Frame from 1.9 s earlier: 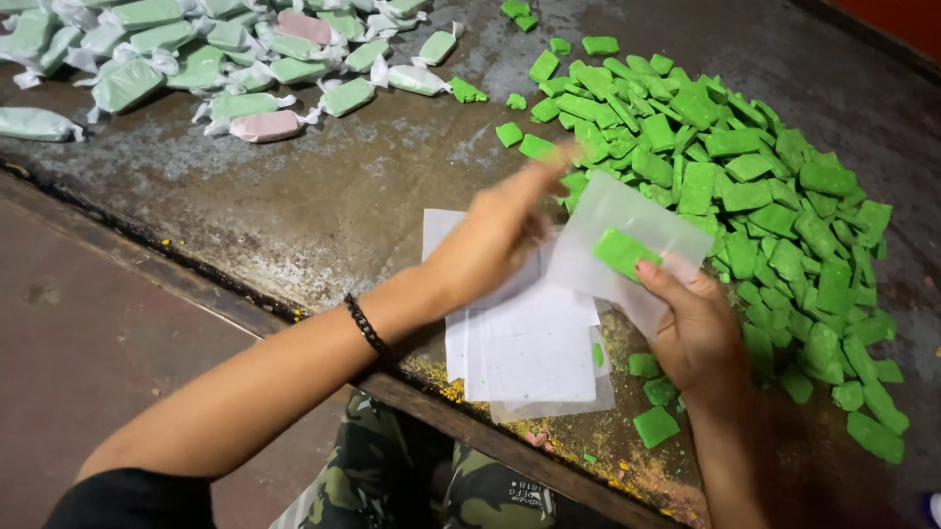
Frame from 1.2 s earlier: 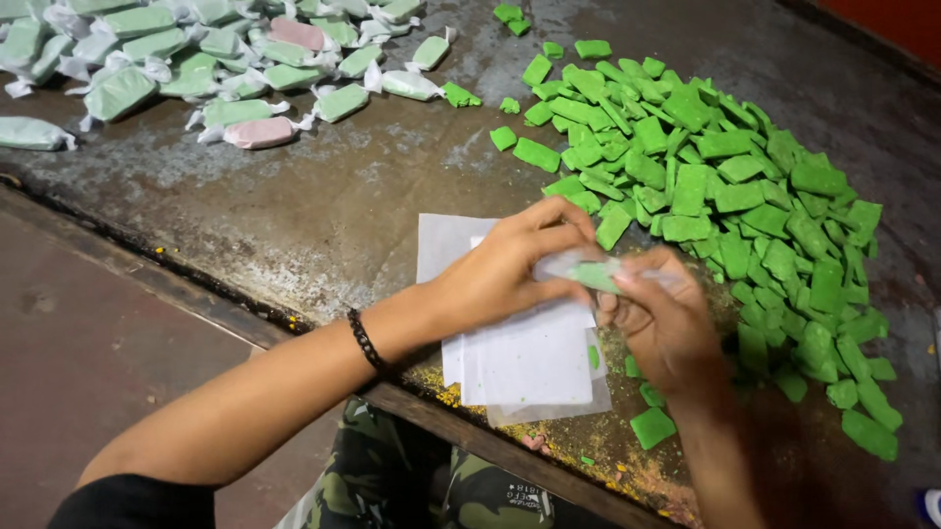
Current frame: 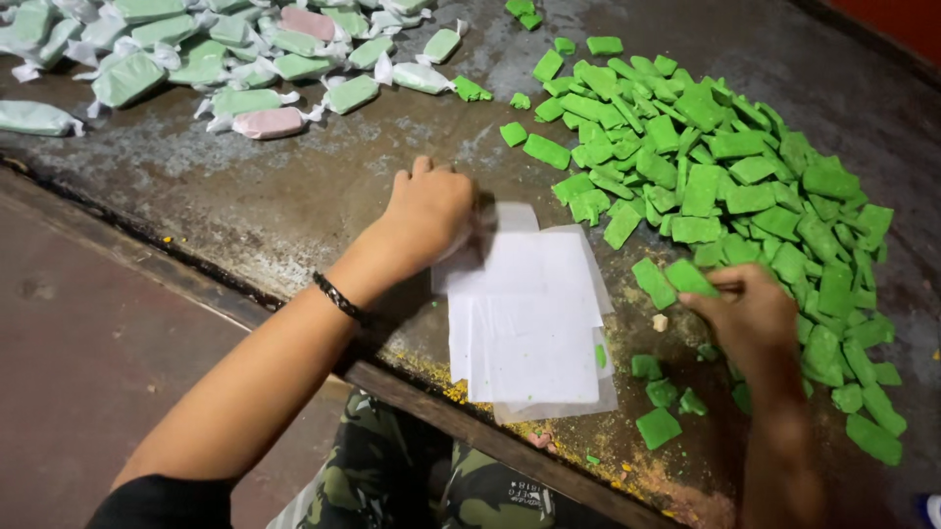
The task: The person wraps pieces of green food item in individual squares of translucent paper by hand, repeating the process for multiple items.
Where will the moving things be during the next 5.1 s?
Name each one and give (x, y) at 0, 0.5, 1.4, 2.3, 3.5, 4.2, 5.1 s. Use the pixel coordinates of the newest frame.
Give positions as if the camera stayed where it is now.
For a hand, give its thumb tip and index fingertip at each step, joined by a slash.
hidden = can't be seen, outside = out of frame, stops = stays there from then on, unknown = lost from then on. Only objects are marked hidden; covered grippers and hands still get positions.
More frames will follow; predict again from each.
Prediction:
green candy piece: (691, 279) (611, 263) (603, 262) (590, 255) (621, 253) (597, 282) (625, 245)
translucent paper square: (488, 247) (575, 253) (562, 273) (570, 275) (618, 245) (600, 258) (619, 238)
left hand: (471, 216)/(462, 207) (591, 236)/(578, 223) (588, 269)/(579, 259) (585, 257)/(580, 257) (582, 232)/(599, 190) (603, 270)/(600, 212) (596, 245)/(597, 213)
right hand: (680, 297)/(709, 282) (606, 289)/(626, 255) (602, 272)/(596, 247) (620, 260)/(602, 227) (640, 262)/(638, 250) (614, 277)/(626, 238) (668, 266)/(680, 263)

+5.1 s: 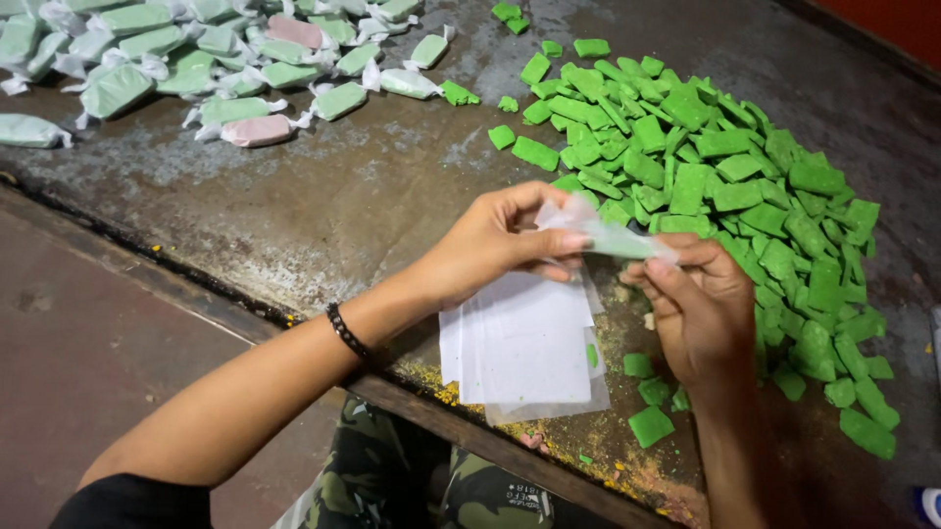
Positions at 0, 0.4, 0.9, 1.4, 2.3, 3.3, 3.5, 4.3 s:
green candy piece: (613, 244) (591, 266) (593, 285) (613, 283) (612, 273) hidden hidden hidden
translucent paper square: (606, 237) (588, 256) (590, 276) (597, 278) (612, 273) hidden hidden hidden
translucent paper square: hidden hidden hidden hidden hidden (562, 268) (556, 269) (591, 263)
left hand: (583, 244)/(585, 213) (586, 264)/(593, 217) (592, 277)/(606, 257) (592, 299)/(598, 270) (579, 278)/(570, 275) (546, 237)/(543, 235) (554, 261)/(555, 221) (555, 234)/(560, 237)
right hand: (657, 264)/(669, 260) (610, 282)/(630, 221) (620, 282)/(614, 268) (633, 280)/(630, 273) (659, 258)/(667, 264) (590, 274)/(581, 271) (592, 274)/(601, 229) (606, 264)/(593, 257)

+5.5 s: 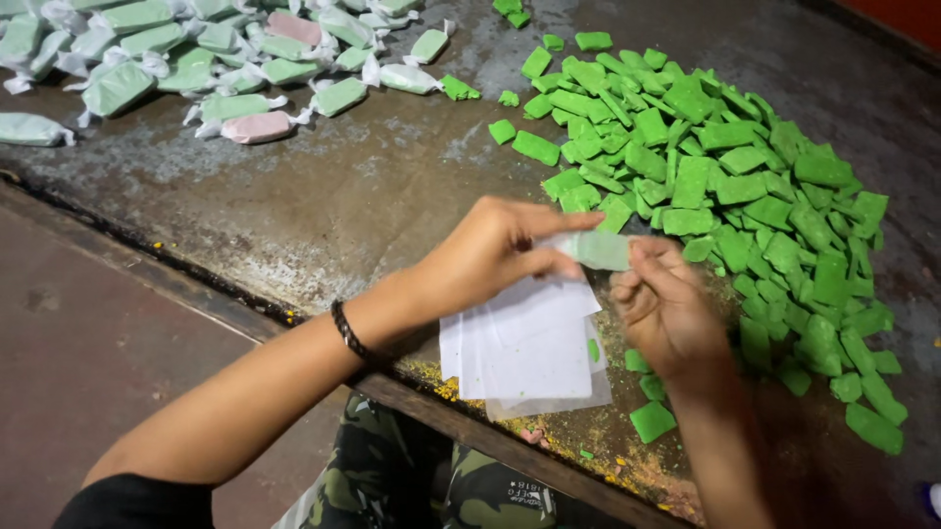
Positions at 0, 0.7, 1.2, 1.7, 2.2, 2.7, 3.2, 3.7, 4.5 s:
green candy piece: (613, 215) (613, 215) (631, 240) (617, 247) (575, 265) (584, 251) (587, 250) (599, 249) (578, 270)
translucent paper square: hidden (534, 280) (528, 270) (526, 267) (561, 264) (570, 247) (573, 253) (600, 250) (588, 249)
left hand: (590, 276)/(603, 229) (509, 139)/(490, 103) (503, 241)/(493, 216) (516, 219)/(507, 216) (560, 223)/(532, 225) (551, 200)/(564, 181) (574, 246)/(571, 161) (566, 230)/(574, 165) (590, 258)/(582, 216)
right hand: (639, 257)/(634, 247) (631, 252)/(633, 226) (657, 244)/(651, 232) (634, 258)/(640, 245) (601, 269)/(600, 261) (612, 256)/(614, 252) (611, 255)/(614, 248) (620, 249)/(620, 243) (600, 271)/(635, 205)

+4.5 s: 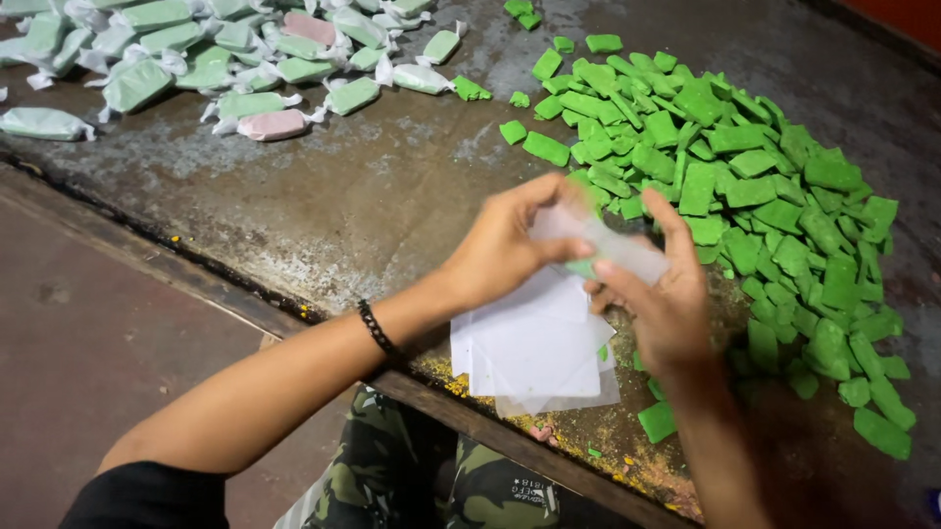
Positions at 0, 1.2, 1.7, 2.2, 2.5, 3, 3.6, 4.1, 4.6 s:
green candy piece: (701, 231) (701, 231) (701, 231) (699, 236) (575, 267) (579, 258) (624, 239) (596, 245) (607, 243)
translucent paper square: hidden (528, 282) (535, 259) (545, 219) (580, 260) (595, 245) (632, 235) (609, 245) (622, 240)
left hand: (597, 255)/(590, 215) (532, 146)/(547, 101) (525, 300)/(527, 274) (530, 218)/(528, 191) (569, 225)/(573, 234) (567, 235)/(560, 236) (499, 128)/(610, 224) (573, 230)/(578, 232) (546, 193)/(565, 134)
right hand: (607, 269)/(643, 204) (607, 280)/(601, 267) (576, 323)/(574, 280) (682, 255)/(702, 217) (584, 281)/(596, 227) (599, 259)/(593, 257) (658, 241)/(644, 249) (617, 259)/(604, 266) (628, 254)/(614, 254)

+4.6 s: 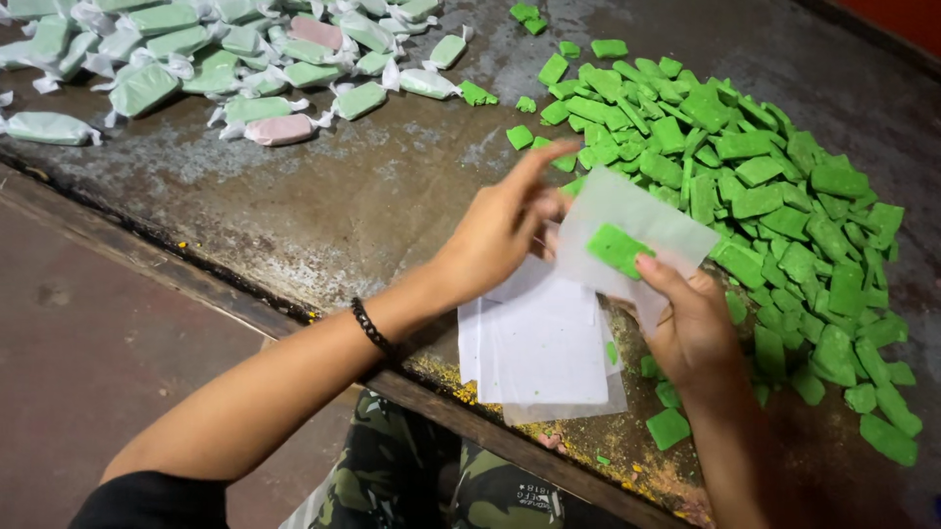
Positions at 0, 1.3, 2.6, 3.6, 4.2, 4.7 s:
green candy piece: (620, 251) (614, 272) hidden hidden hidden hidden
translucent paper square: (632, 247) (614, 272) hidden hidden hidden hidden
green candy piece: hidden (666, 233) (666, 233) (604, 258) (605, 257) (683, 239)
translucent paper square: hidden (548, 247) (539, 255) (593, 254) (568, 202) (547, 218)
left hand: (555, 200)/(576, 141) (597, 281)/(610, 253) (533, 205)/(527, 200) (587, 248)/(589, 204) (551, 203)/(565, 171) (552, 191)/(528, 179)
right hand: (638, 261)/(624, 261) (652, 272)/(645, 270) (654, 258)/(688, 221) (611, 267)/(617, 272) (613, 268)/(620, 275) (664, 279)/(657, 237)

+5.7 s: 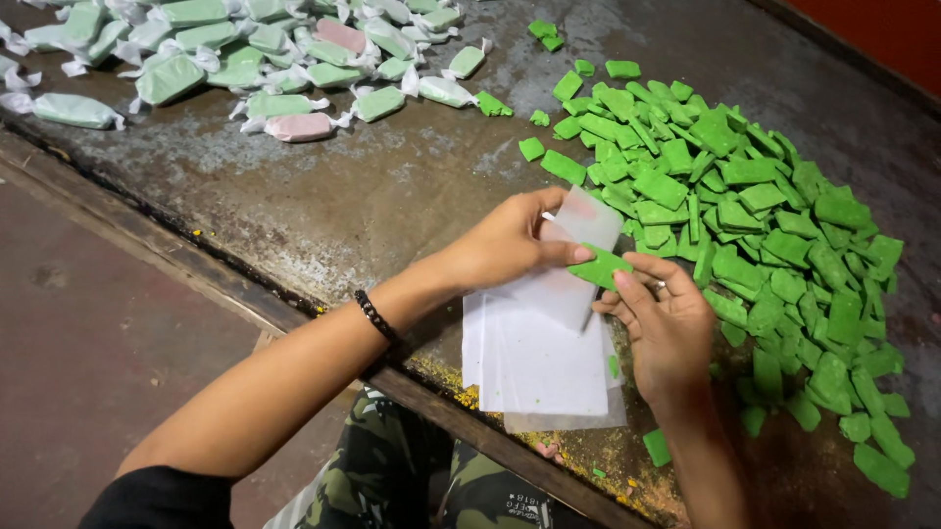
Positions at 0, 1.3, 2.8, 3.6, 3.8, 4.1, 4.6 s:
green candy piece: (601, 269) (606, 276) (625, 270) hidden hidden hidden hidden
translucent paper square: (570, 259) (604, 283) (629, 268) hidden hidden hidden hidden
green candy piece: hidden hidden hidden (709, 256) (708, 258) (704, 254) (605, 268)
translucent paper square: hidden hidden (548, 253) (536, 252) (540, 248) (541, 252) (593, 240)
left hand: (591, 254)/(595, 220) (592, 260)/(588, 255) (603, 245)/(585, 272) (513, 219)/(512, 210) (503, 197)/(512, 180) (511, 223)/(511, 216) (556, 217)/(550, 215)
right hand: (624, 277)/(628, 256) (612, 275)/(609, 266) (678, 270)/(682, 278) (668, 285)/(692, 285) (691, 275)/(724, 266) (707, 280)/(721, 263) (621, 285)/(636, 258)

